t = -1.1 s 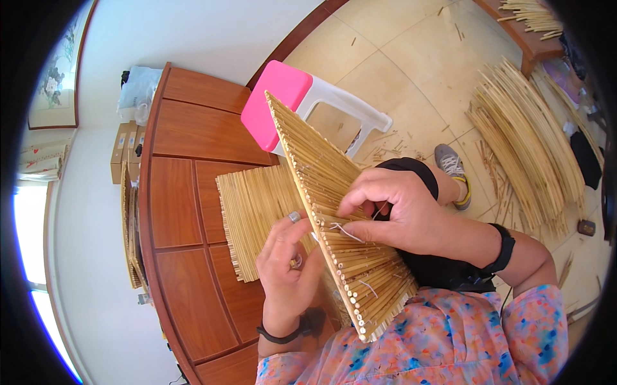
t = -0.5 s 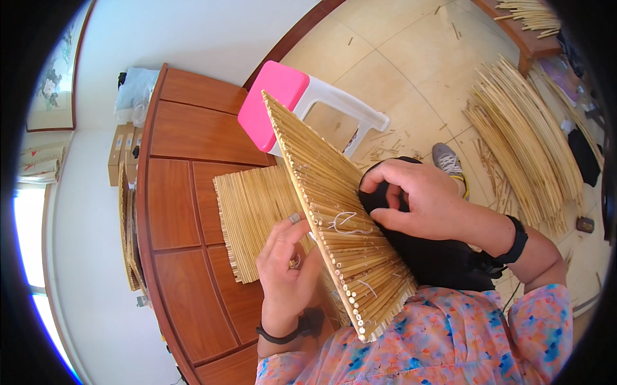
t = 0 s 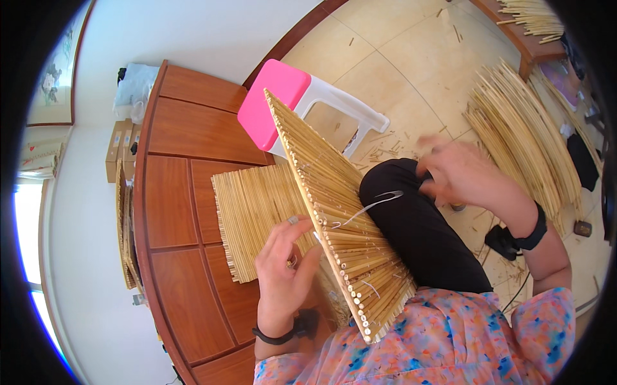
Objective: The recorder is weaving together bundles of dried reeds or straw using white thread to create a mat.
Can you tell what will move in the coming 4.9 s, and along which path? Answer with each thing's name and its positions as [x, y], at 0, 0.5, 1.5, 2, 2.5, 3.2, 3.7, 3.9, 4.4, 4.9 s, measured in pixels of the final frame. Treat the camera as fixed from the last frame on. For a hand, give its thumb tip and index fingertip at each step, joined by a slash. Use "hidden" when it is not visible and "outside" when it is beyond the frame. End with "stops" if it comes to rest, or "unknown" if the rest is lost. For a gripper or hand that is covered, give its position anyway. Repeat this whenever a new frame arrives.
reed mat with a stitched edge: [342, 221] [343, 240] [343, 228] [335, 238] [329, 238] [319, 246] [312, 237] [314, 233] [302, 236] [292, 239]
white thread with needle: [359, 211] [335, 264] [299, 264] [292, 278] [282, 277] [277, 281] [272, 281] [270, 283] [265, 282] [264, 282]
left hand: [314, 246]/[307, 220] [322, 270]/[334, 264] [270, 250]/[286, 259] [272, 263]/[277, 270] [259, 260]/[267, 267] [266, 271]/[266, 277] [254, 266]/[258, 272] [247, 268]/[255, 276] stops
right hand: [423, 187]/[430, 178] [318, 200]/[300, 188] [334, 230]/[305, 215] [322, 252]/[300, 231] [325, 244]/[294, 225] [299, 258]/[284, 234] [290, 237]/[267, 212] [313, 219]/[304, 178] [335, 336]/[304, 268] [312, 316]/[281, 262]

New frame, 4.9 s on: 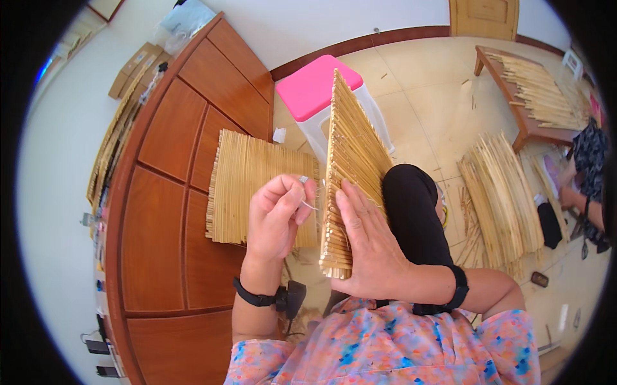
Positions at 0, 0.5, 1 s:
reed mat with a stitched edge: [352, 173] [347, 179] [351, 193]
white thread with needle: [308, 206] [317, 205] [322, 216]
left hand: [299, 181]/[301, 192] [299, 171]/[302, 187] [318, 176]/[318, 190]
right hand: [326, 271]/[339, 188] [343, 176]/[325, 132] [359, 192]/[347, 177]

